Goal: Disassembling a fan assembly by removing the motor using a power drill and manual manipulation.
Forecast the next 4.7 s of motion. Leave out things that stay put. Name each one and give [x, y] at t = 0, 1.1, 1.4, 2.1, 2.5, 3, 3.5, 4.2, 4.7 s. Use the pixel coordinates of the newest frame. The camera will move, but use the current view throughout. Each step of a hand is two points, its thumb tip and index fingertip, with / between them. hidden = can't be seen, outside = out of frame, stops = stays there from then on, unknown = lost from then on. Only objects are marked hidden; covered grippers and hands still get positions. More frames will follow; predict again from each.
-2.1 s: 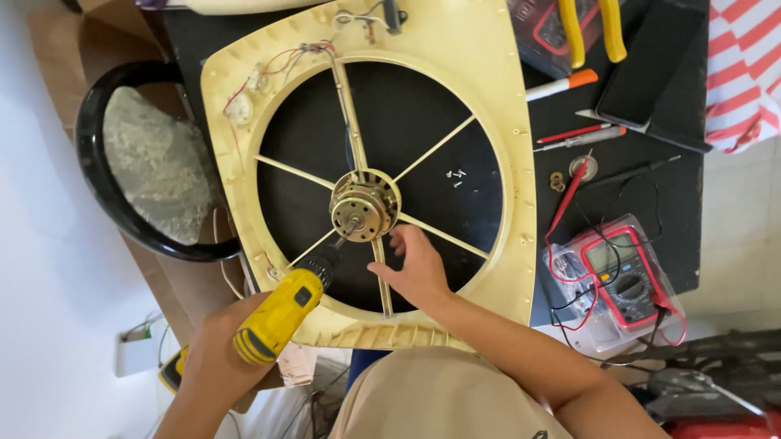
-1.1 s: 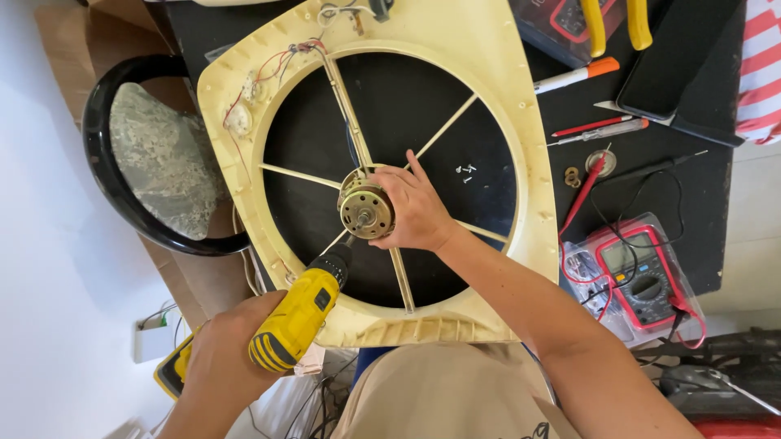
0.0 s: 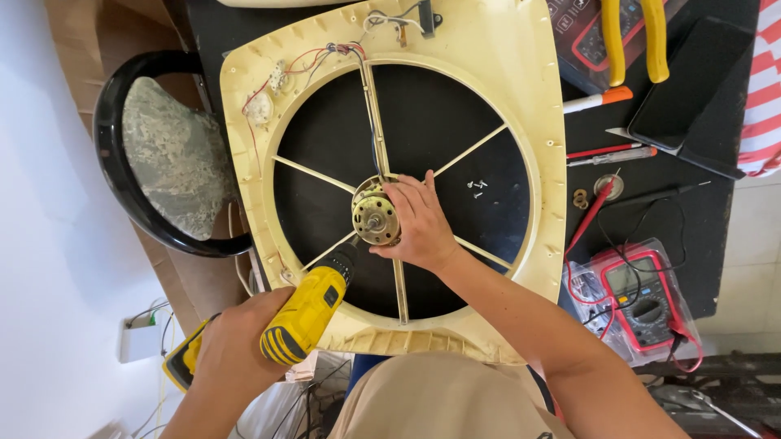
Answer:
yellow cordless drill: [305, 313] [288, 306] [292, 314] [270, 313] [257, 311] [291, 311] [304, 309] [310, 299] [310, 280]
left hand: [301, 340]/[301, 308] [294, 333]/[293, 302] [297, 335]/[294, 313] [290, 334]/[277, 325] [278, 335]/[265, 311] [308, 337]/[297, 311] [312, 339]/[307, 315] [316, 336]/[304, 310] [304, 313]/[293, 305]
right hand: [371, 251]/[385, 189] [386, 263]/[397, 190] [382, 248]/[390, 189] [426, 239]/[449, 197] [427, 256]/[445, 226] [384, 251]/[389, 191] [389, 251]/[393, 181] [378, 262]/[395, 196] [380, 243]/[390, 199]

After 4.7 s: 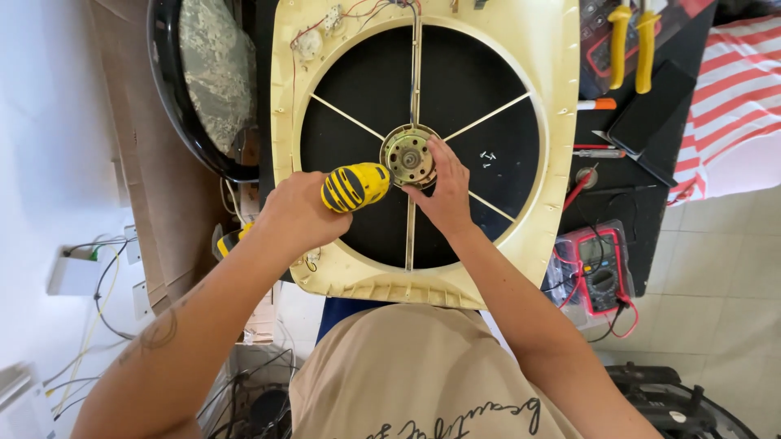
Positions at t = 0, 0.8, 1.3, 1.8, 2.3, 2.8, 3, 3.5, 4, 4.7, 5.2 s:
yellow cordless drill: [354, 188] [360, 192] [370, 194] [375, 193] [370, 193] [289, 219] [263, 231] [315, 275] [326, 278] stops
left hand: [343, 218]/[331, 211] [345, 217]/[325, 210] [346, 213]/[327, 215] [343, 213]/[329, 220] [329, 214]/[319, 225] [272, 251]/[265, 256] [274, 258]/[266, 255] [298, 291]/[300, 251] [312, 279]/[317, 252] [324, 292]/[323, 252] [320, 294]/[324, 255]
right hand: [402, 185]/[428, 140] [395, 200]/[391, 184] [396, 189]/[395, 193] [395, 191]/[394, 195] [381, 186]/[379, 194] [378, 181]/[376, 184] [381, 180]/[381, 182] [389, 176]/[393, 177] [390, 175]/[397, 174] stops

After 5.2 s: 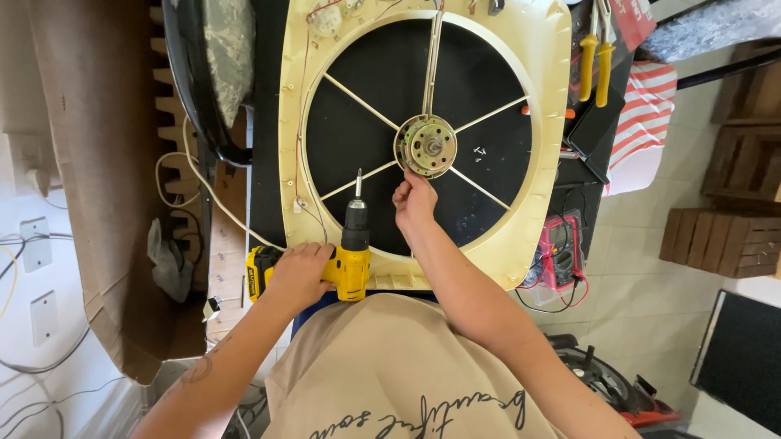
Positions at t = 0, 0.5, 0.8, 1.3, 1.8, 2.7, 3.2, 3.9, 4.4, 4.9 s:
yellow cordless drill: [350, 268] [367, 264] [378, 255] stops
left hand: [329, 287]/[332, 247] [355, 285]/[345, 248] [363, 276]/[353, 239] [389, 170]/[393, 165] [405, 163]/[407, 157] [407, 163]/[411, 158] [412, 165]/[413, 158] [411, 162]/[413, 157] [407, 172]/[407, 173] [418, 190]/[417, 187]
right hand: [406, 167]/[409, 171] [408, 167]/[414, 176] [408, 167]/[413, 177] [411, 161]/[412, 181] [413, 163]/[412, 183] [422, 162]/[422, 159] [410, 156]/[417, 158] [417, 172]/[421, 169] [418, 178]/[422, 179] [421, 185]/[426, 186]

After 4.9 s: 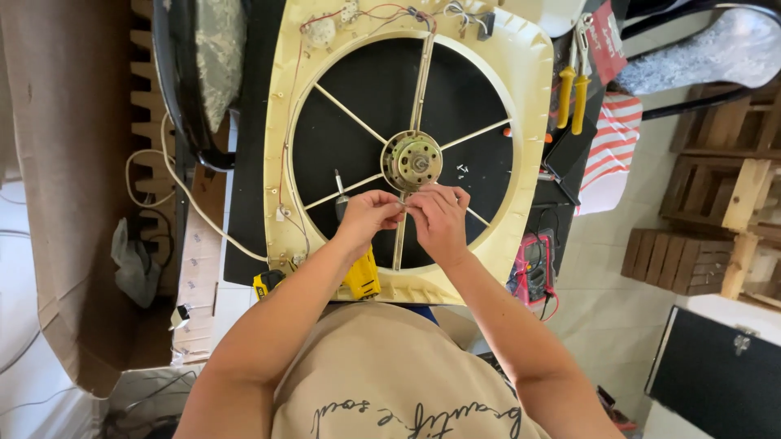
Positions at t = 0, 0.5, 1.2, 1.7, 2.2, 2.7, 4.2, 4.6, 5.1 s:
yellow cordless drill: [361, 272] [361, 272] [361, 272] [361, 272] [361, 272] [361, 272] [411, 247] [437, 209] [442, 205]
small metal screw: [403, 204] [408, 212] [401, 212] [397, 217] [408, 221] [439, 213] [467, 161] stops
left hand: [401, 206]/[401, 203] [404, 209]/[402, 205] [395, 215]/[393, 204] [394, 221]/[393, 210] [406, 224]/[405, 215] [441, 223]/[435, 210] [399, 278]/[391, 272] [405, 248]/[411, 251] [412, 244]/[415, 246]
right hand: [405, 203]/[410, 203] [414, 210]/[417, 212] [410, 213]/[411, 215] [406, 215]/[404, 222] [415, 219]/[416, 228] [451, 205]/[453, 212] [440, 184]/[416, 187] [418, 191]/[405, 186] [406, 193]/[404, 186]

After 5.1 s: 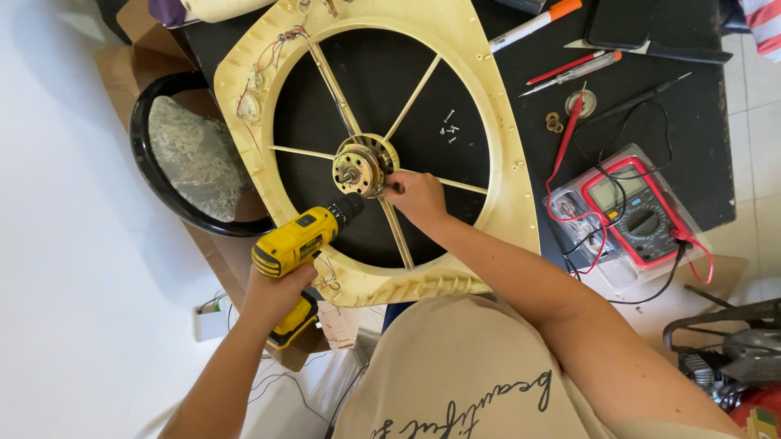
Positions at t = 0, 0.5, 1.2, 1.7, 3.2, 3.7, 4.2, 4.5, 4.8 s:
yellow cordless drill: [297, 241] [306, 242] [305, 233] [303, 233] [363, 271] [362, 270] [357, 284] stops
small metal screw: hidden hidden hidden hidden hidden hidden [392, 176] [396, 176] [404, 187]
left hand: [308, 276]/[307, 279] [312, 269]/[307, 275] [306, 260]/[299, 261] [305, 259]/[297, 269] [365, 292]/[340, 263] [364, 299]/[339, 265] [378, 180]/[374, 191] [385, 181]/[380, 184] [382, 183]/[375, 183]
right hand: [385, 190]/[382, 184] [384, 192]/[386, 183] [382, 192]/[384, 181] [387, 187]/[387, 182] [400, 172]/[404, 170] [401, 175]/[404, 173] [400, 177]/[403, 176] [403, 180]/[405, 178] [406, 190]/[406, 189]

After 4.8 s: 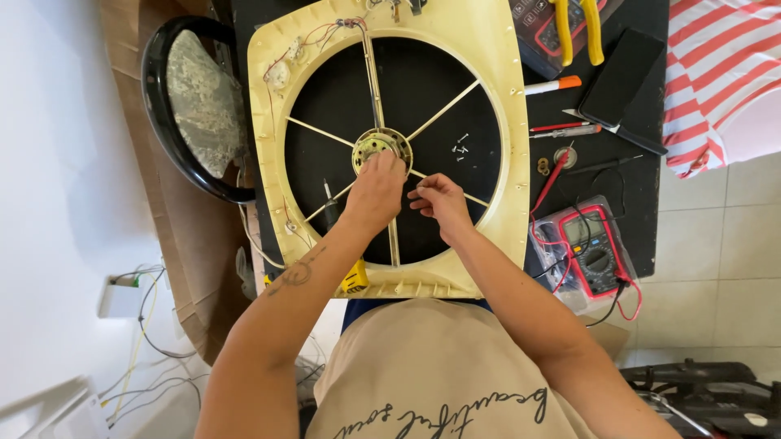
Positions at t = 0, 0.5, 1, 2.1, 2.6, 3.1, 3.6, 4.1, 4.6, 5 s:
small metal screw: [417, 187] [423, 194] [408, 205] [297, 283] [363, 227] [392, 228] [399, 229] [410, 230] [449, 161] hidden
left hand: [402, 176]/[394, 175] [421, 199]/[415, 199] [408, 214]/[399, 217] [284, 312]/[286, 310] [356, 246]/[359, 241] [389, 241]/[383, 237] [396, 238]/[392, 239] [405, 236]/[402, 238] [414, 246]/[404, 241] [369, 282]/[356, 268]
right hand: [418, 190]/[419, 188] [425, 196]/[425, 190] [417, 202]/[422, 199] [310, 261]/[301, 258] [371, 211]/[368, 209] [398, 219]/[394, 216] [425, 200]/[422, 235] [431, 213]/[418, 187] [458, 159]/[462, 157] [475, 135]/[474, 136]

